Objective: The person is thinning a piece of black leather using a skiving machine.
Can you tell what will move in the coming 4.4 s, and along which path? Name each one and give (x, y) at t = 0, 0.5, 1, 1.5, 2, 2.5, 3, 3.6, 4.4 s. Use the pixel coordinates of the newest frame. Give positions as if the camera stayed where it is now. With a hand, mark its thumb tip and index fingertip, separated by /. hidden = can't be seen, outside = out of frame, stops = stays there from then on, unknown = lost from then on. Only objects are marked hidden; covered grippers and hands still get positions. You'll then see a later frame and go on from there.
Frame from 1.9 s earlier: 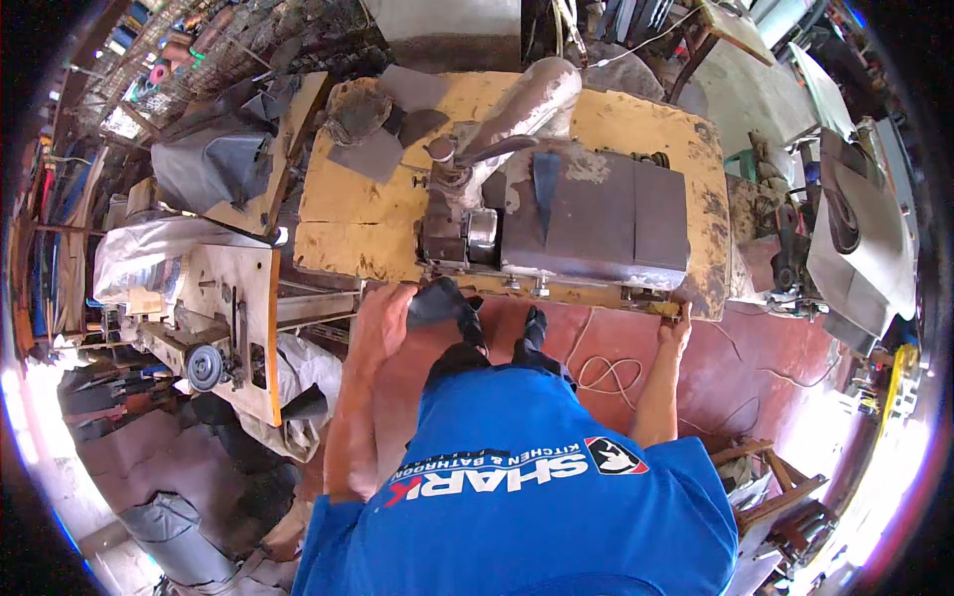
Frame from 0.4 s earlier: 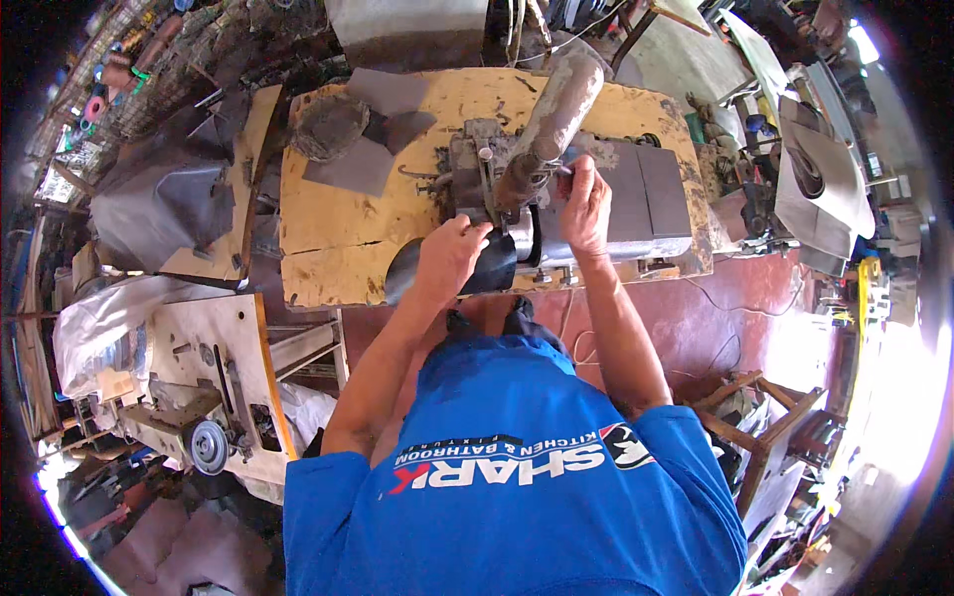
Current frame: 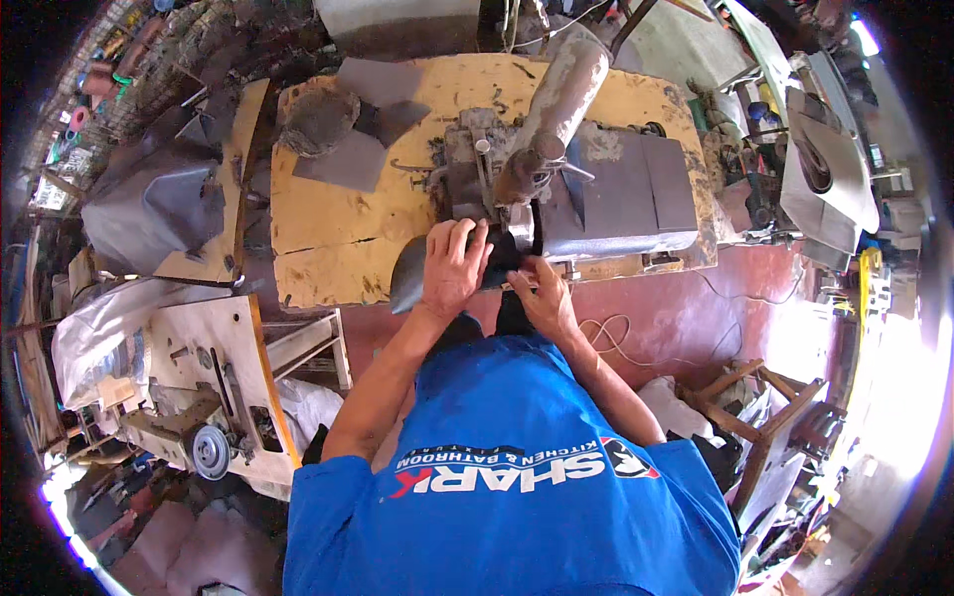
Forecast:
black rounded leather panel: (480, 268) (489, 276) (498, 272) (511, 265) (556, 261) (670, 279) (611, 274) (601, 269) (601, 260)
left hand: (489, 248)/(486, 224) (486, 258)/(487, 229) (490, 259)/(491, 229) (492, 260)/(493, 225) (491, 260)/(491, 225) (546, 312)/(551, 269) (573, 291)/(578, 299) (582, 243)/(585, 236) (599, 330)/(609, 299)
right hand: (514, 274)/(525, 261) (504, 264)/(510, 271) (519, 263)/(524, 272) (533, 246)/(546, 257) (614, 249)/(614, 259) (685, 317)/(694, 303) (563, 359)/(572, 338) (574, 357)/(577, 339) (622, 286)/(622, 264)

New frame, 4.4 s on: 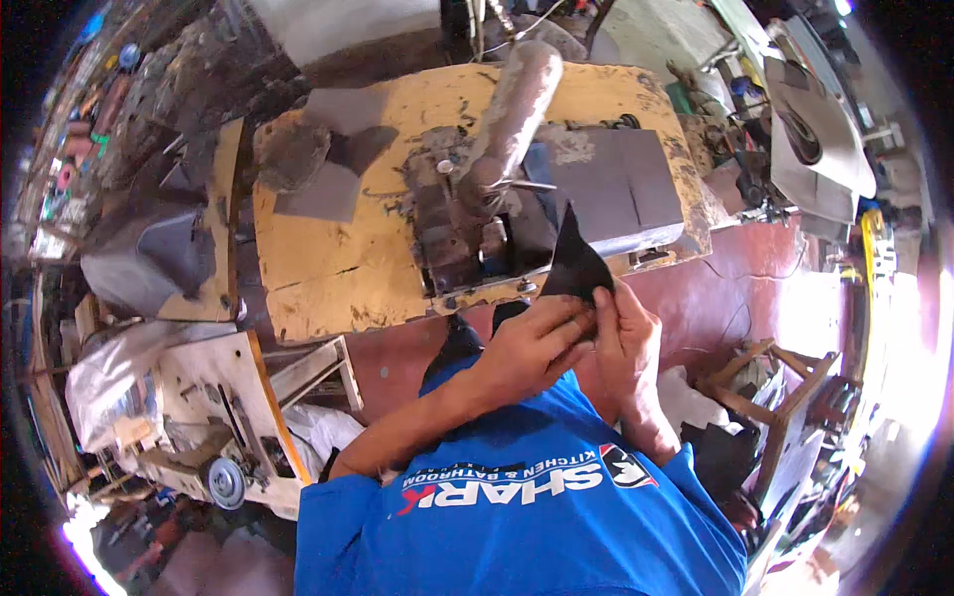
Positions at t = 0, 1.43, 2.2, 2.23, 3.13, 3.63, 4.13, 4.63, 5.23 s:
black rounded leather panel: (574, 271) (453, 283) (474, 291) (474, 291) (491, 288) (535, 277) (487, 327) (440, 289) (449, 280)
left hand: (578, 342)/(585, 311) (466, 254)/(462, 246) (466, 276)/(460, 248) (467, 277)/(461, 247) (472, 276)/(467, 247) (473, 277)/(468, 248) (468, 306)/(479, 283) (456, 268)/(452, 257) (459, 259)/(458, 246)
right hand: (597, 296)/(597, 272) (548, 168)/(542, 186) (488, 280)/(501, 281) (489, 281)/(501, 282) (505, 279)/(514, 288) (583, 272)/(578, 259) (548, 372)/(537, 354) (572, 200)/(575, 176) (540, 167)/(546, 177)

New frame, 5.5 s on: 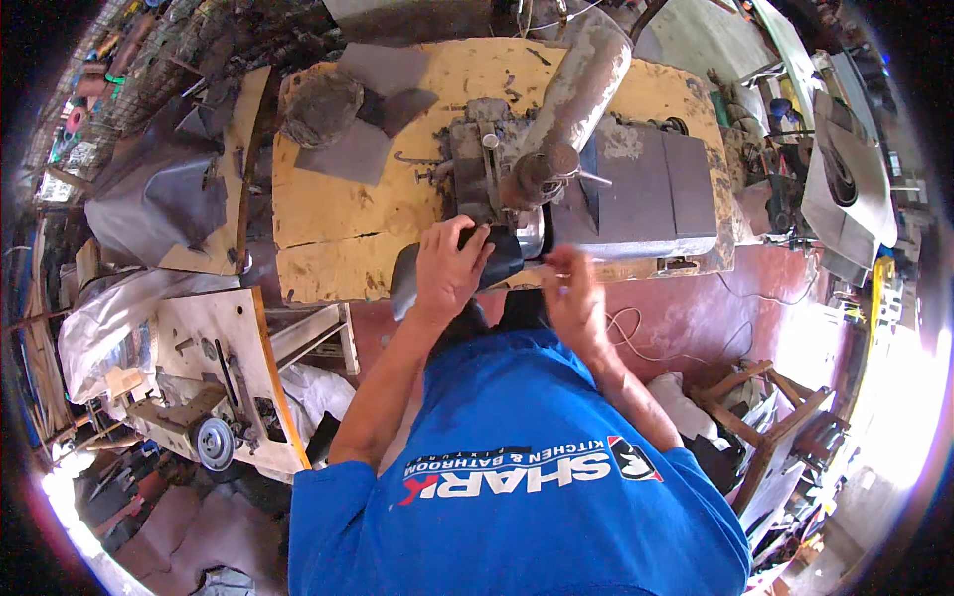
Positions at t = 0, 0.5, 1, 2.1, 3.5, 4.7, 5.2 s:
black rounded leather panel: (480, 261) (495, 270) (502, 268) (624, 272) (495, 273) stops
left hand: (489, 247)/(491, 228) (492, 258)/(493, 231) (495, 256)/(501, 230) (505, 280)/(498, 241) (487, 241)/(482, 226) (490, 262)/(492, 234) (494, 260)/(501, 234)
right hand: (550, 263)/(563, 244) (515, 261)/(527, 263) (521, 265)/(529, 268) (683, 303)/(683, 302) (512, 275)/(510, 245) (506, 281)/(506, 250) (511, 279)/(514, 247)

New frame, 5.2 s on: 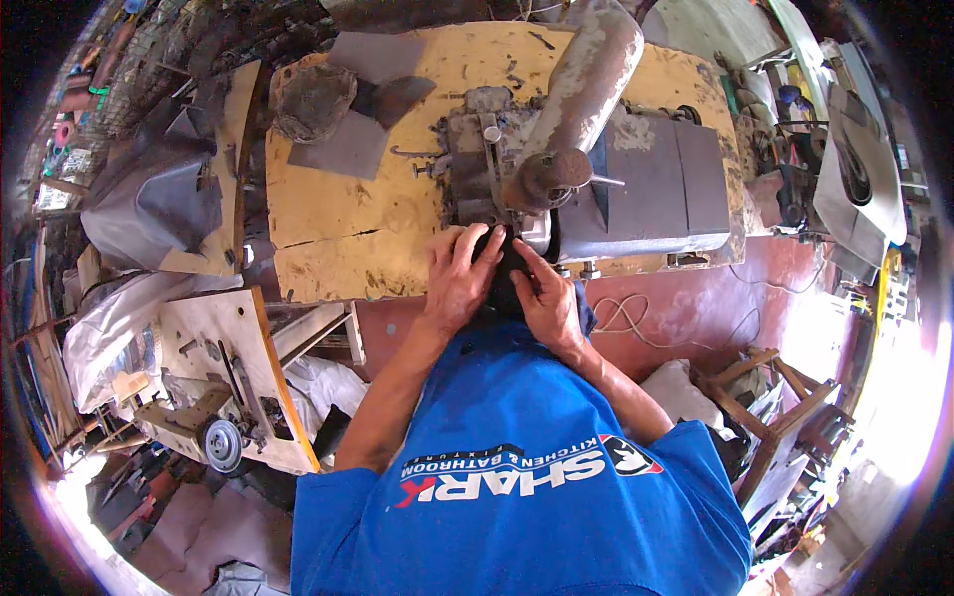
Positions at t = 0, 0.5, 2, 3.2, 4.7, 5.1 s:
black rounded leather panel: (502, 274) (505, 272) (643, 295) (371, 302) (448, 449) (412, 437)
small dark blue leather scrap: (599, 173) (599, 173) (599, 173) (599, 173) (607, 137) (859, 216)
left hand: (497, 257)/(504, 230) (497, 255)/(501, 227) (505, 316)/(513, 276) (359, 339)/(352, 330) (447, 457)/(453, 456) (411, 446)/(414, 446)
right hand: (516, 277)/(518, 243) (523, 278)/(525, 246) (639, 352)/(641, 331) (722, 227)/(701, 218) (612, 131)/(612, 119) (751, 106)/(780, 100)

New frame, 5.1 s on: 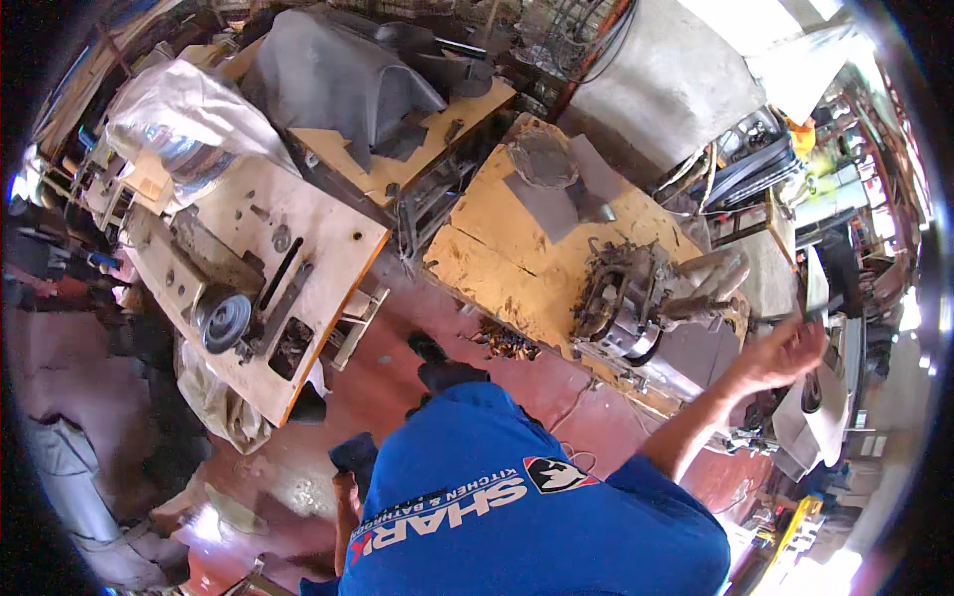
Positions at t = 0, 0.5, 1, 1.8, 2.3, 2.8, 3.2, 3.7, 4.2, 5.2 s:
black rounded leather panel: (355, 459) (362, 464) (394, 504) (301, 594) (214, 580) (175, 588) outside outside hidden hidden
left hand: (349, 466)/(350, 467) (364, 479)/(367, 480) (391, 512)/(404, 511) outside (215, 586)/(223, 584) (175, 591)/(180, 591) outside outside unknown
right hand: (789, 313)/(799, 315) (455, 318)/(458, 313) (358, 387)/(365, 375) (198, 456)/(203, 467) (169, 485)/(170, 481) (158, 559)/(159, 557) outside (167, 576)/(167, 574) (134, 566)/(135, 564) (110, 502)/(113, 500)

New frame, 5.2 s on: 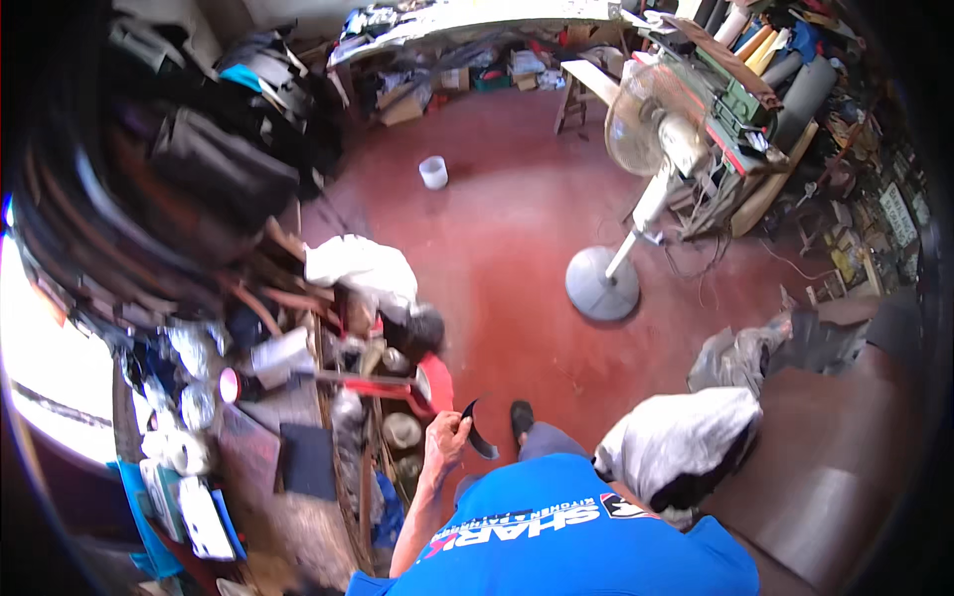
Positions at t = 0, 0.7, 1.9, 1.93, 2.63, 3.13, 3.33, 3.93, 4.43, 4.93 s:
black rounded leather panel: (475, 432) (440, 175) (486, 24) (490, 22) (501, 15) (504, 25) stops
left hand: (470, 418)/(463, 427) (440, 159)/(436, 174) (479, 30)/(483, 33) (479, 30)/(483, 32) (486, 20)/(490, 17) (490, 29)/(491, 28) stops
right hand: (600, 483)/(604, 483) (571, 287)/(576, 288) (497, 14)/(493, 16) (501, 13)/(498, 14) (524, 18)/(518, 15) (525, 25)/(524, 24) stops

